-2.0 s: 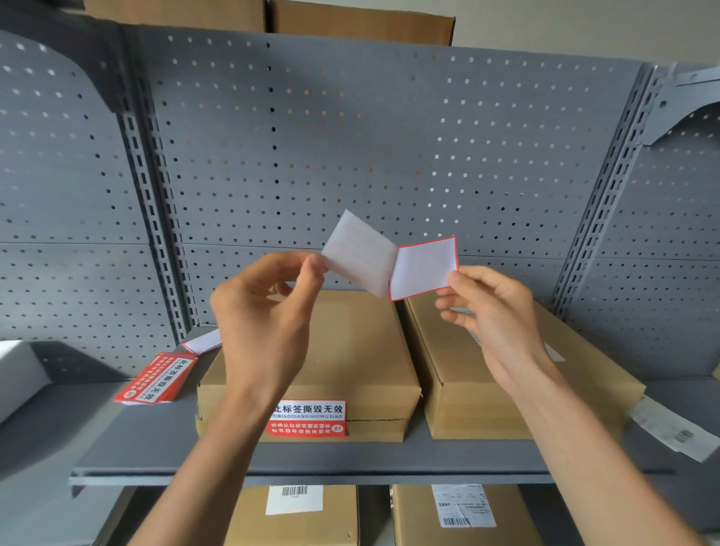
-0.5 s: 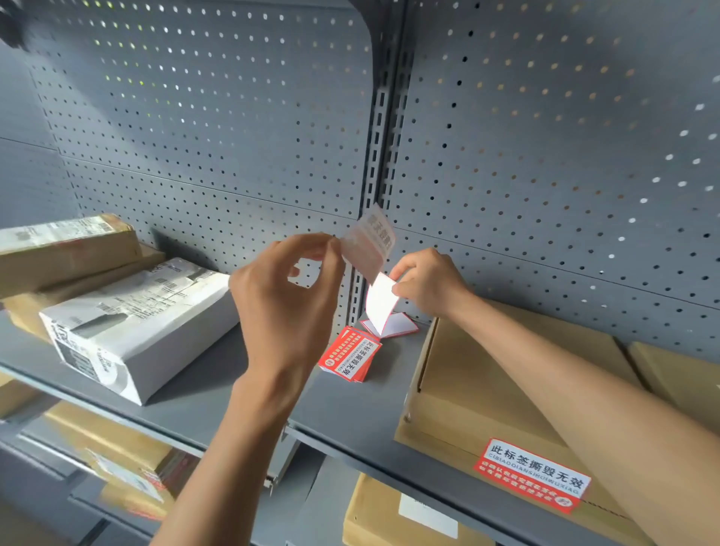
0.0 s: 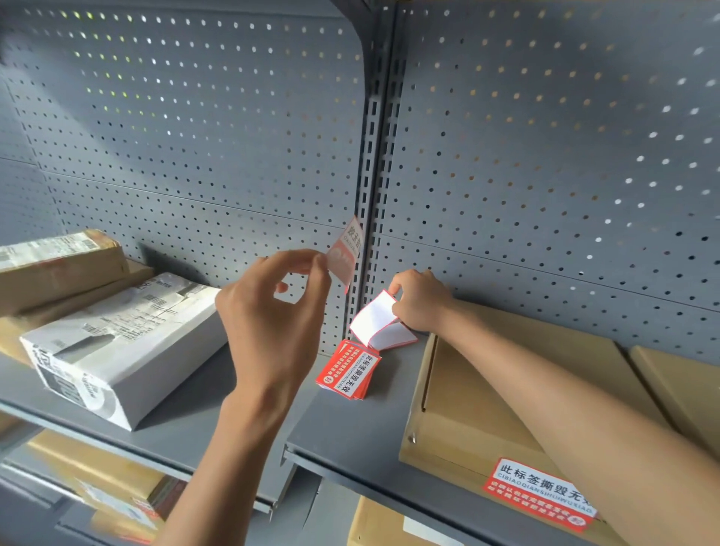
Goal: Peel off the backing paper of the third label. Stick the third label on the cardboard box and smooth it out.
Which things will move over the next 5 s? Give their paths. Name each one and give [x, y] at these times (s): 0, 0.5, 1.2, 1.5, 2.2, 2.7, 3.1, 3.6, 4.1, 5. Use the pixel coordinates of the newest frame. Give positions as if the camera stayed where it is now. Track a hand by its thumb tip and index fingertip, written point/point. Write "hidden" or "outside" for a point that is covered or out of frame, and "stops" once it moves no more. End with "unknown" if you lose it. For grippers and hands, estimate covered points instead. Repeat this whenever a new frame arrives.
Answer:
red and white seal label: [345, 251] [376, 254] [538, 275] [617, 297] outside outside outside outside outside outside
red-edged white backing paper: [375, 317] [385, 339] [385, 339] [385, 339] [385, 339] hidden hidden hidden hidden hidden
left hand: [312, 258]/[323, 261] [342, 256]/[353, 261] [533, 304]/[530, 306] [638, 348]/[625, 338] outside outside outside outside outside outside
right hand: [408, 308]/[400, 298] [415, 286]/[413, 276] [573, 269]/[545, 293] [664, 305]/[636, 326] outside outside outside outside outside outside

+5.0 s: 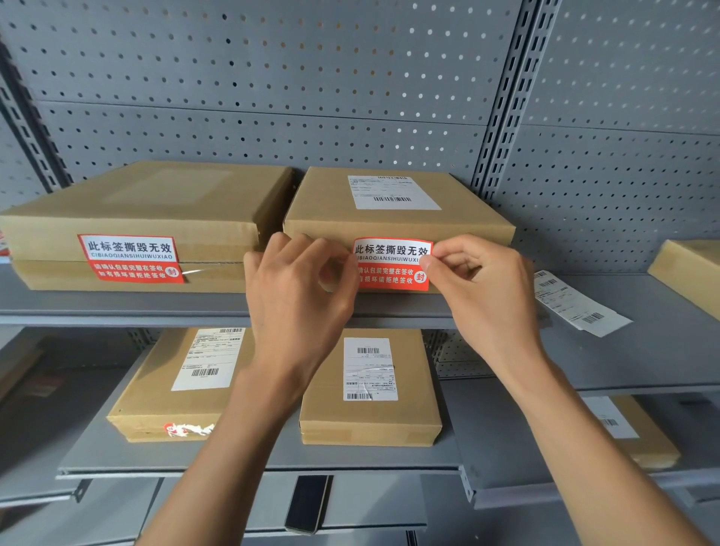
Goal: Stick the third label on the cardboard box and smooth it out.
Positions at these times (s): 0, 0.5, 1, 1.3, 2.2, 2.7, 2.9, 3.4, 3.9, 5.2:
left hand: [346, 254]/[345, 271] [347, 252]/[344, 270] [348, 250]/[339, 265] [348, 247]/[341, 247] [364, 262]/[374, 243] [359, 260]/[366, 239] [349, 255]/[358, 233] [359, 263]/[365, 238] [356, 258]/[360, 237] outside
right hand: [427, 260]/[427, 263] [427, 256]/[428, 260] [423, 257]/[434, 260] [432, 255]/[439, 250] [417, 270]/[405, 244] [429, 263]/[420, 239] [429, 261]/[424, 236] [420, 265]/[413, 237] [419, 268]/[416, 236] [68, 143]/[64, 105]

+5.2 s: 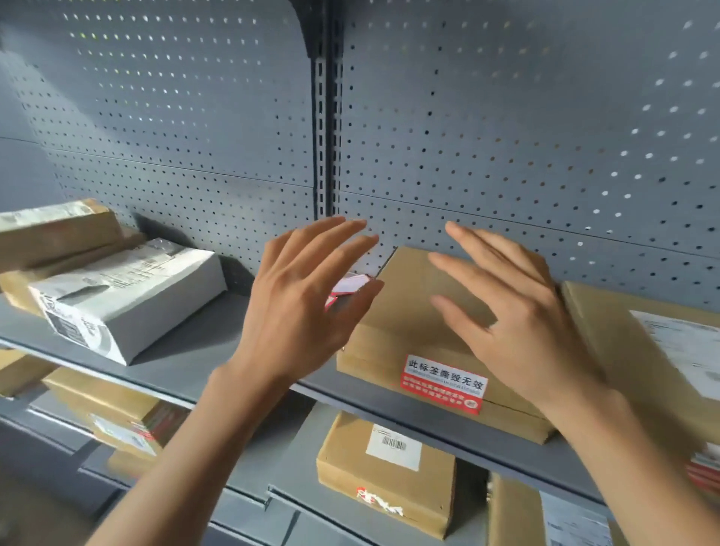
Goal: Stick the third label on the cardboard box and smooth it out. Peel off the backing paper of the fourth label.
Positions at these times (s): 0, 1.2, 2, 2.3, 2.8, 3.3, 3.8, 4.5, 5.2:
red and white seal label: [332, 299] [305, 304] [338, 227] [460, 244] outside outside outside outside outside
left hand: [365, 275]/[356, 238] [294, 323]/[298, 321] [319, 233]/[331, 230] [440, 264]/[454, 259] outside outside outside outside/[701, 163] outside
right hand: [436, 289]/[437, 254] [339, 269]/[335, 248] [378, 243]/[370, 258] [501, 244]/[476, 253] outside outside outside outside outside

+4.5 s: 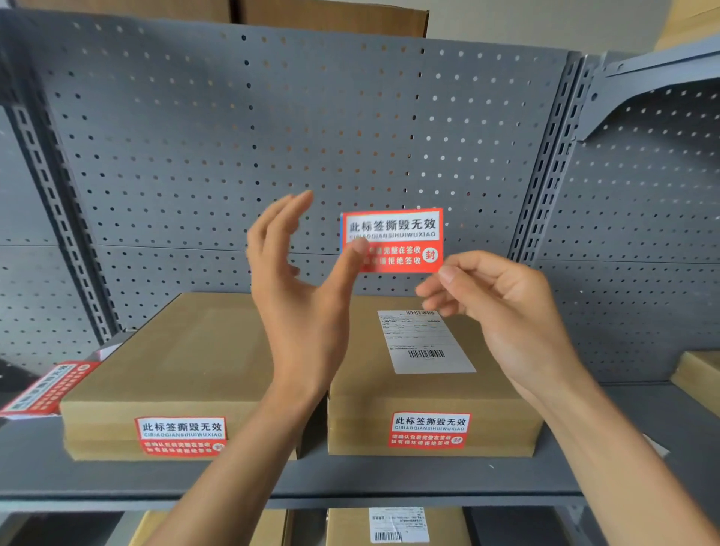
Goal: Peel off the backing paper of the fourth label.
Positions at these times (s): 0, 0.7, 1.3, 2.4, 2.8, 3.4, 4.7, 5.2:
red and white seal label: [393, 241] [413, 241] [425, 249] [424, 254] [428, 257] [434, 274] [378, 247] [297, 217]
left hand: [355, 237]/[315, 202] [416, 267]/[417, 261] [406, 268]/[412, 255] [403, 273]/[409, 258] [401, 277]/[410, 266] [422, 278]/[432, 277] [330, 249]/[346, 262] [249, 224]/[270, 236]
right hand: [446, 273]/[431, 283] [434, 261]/[420, 271] [421, 265]/[413, 268] [418, 267]/[413, 268] [421, 274]/[414, 277] [429, 283]/[426, 290] [458, 277]/[458, 283] [473, 265]/[466, 271]

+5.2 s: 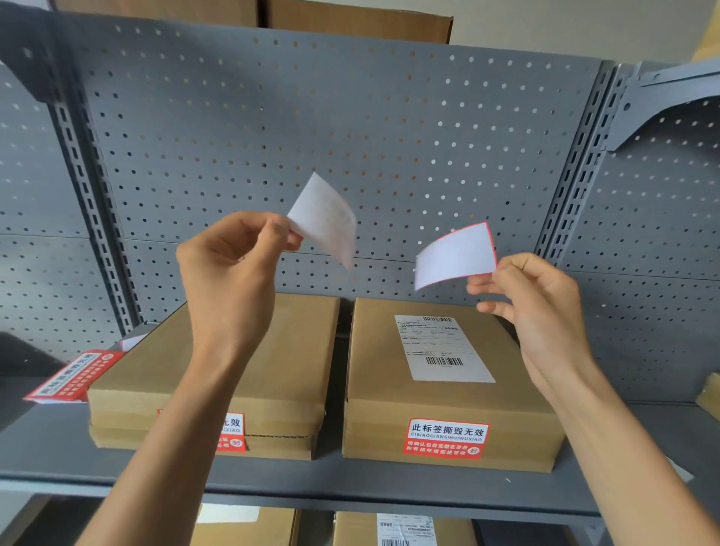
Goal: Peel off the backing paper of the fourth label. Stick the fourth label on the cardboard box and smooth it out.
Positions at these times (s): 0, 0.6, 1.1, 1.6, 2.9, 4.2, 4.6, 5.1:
red and white seal label: [324, 220] [219, 231] [38, 210] outside [13, 240] [453, 283] [464, 311] [458, 320]
red-edged white backing paper: [456, 256] [315, 253] [128, 236] [126, 282] [100, 339] hidden hidden hidden
left hand: [276, 225]/[296, 237] [163, 236]/[184, 243] outside/[0, 222] outside outside [442, 301]/[437, 294] [447, 330]/[430, 301] [448, 344]/[422, 301]
right hand: [497, 274]/[490, 279] [339, 251]/[329, 263] [160, 233]/[144, 242] [129, 269]/[138, 281] [120, 272]/[129, 283] [478, 278]/[465, 293] [486, 304]/[484, 321] [476, 316]/[472, 329]

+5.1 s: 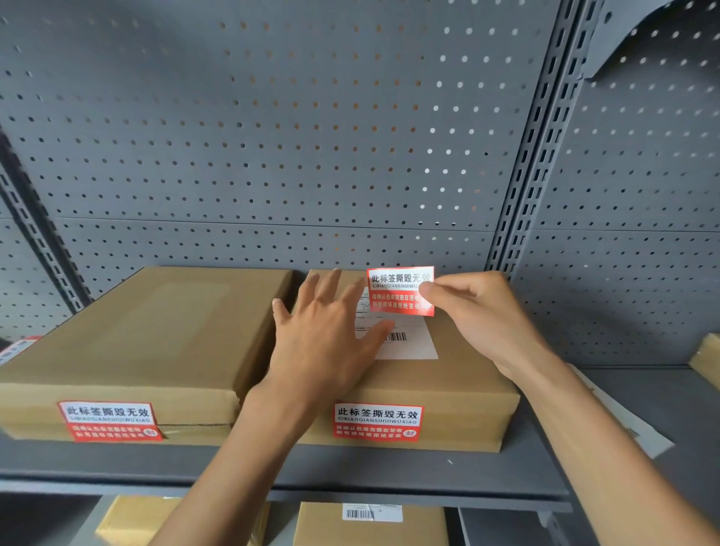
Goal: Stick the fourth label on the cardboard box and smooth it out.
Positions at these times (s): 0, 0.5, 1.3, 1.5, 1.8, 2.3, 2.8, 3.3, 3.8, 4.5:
red and white seal label: [402, 290] [396, 294] [400, 273] [404, 266] [412, 273] [425, 299] [438, 295] [463, 268] [475, 273] [465, 300]
cardboard box with shipping label: [399, 360] [398, 360] [394, 346] [391, 338] [389, 314] [388, 312] [397, 313] [396, 299] [395, 285] [393, 293]
left hand: [389, 317]/[366, 271] [393, 320]/[367, 276] [382, 312]/[355, 259] [383, 311]/[352, 254] [383, 320]/[351, 268] [379, 337]/[345, 276] [359, 317]/[316, 260] [341, 304]/[261, 231] [336, 311]/[229, 229] [336, 328]/[257, 228]
right hand: [420, 285]/[417, 300] [413, 286]/[412, 302] [428, 272]/[414, 286] [434, 267]/[420, 271] [447, 276]/[433, 272] [464, 303]/[446, 299] [480, 296]/[459, 297] [499, 283]/[481, 302] [514, 278]/[498, 280] [503, 302]/[486, 299]

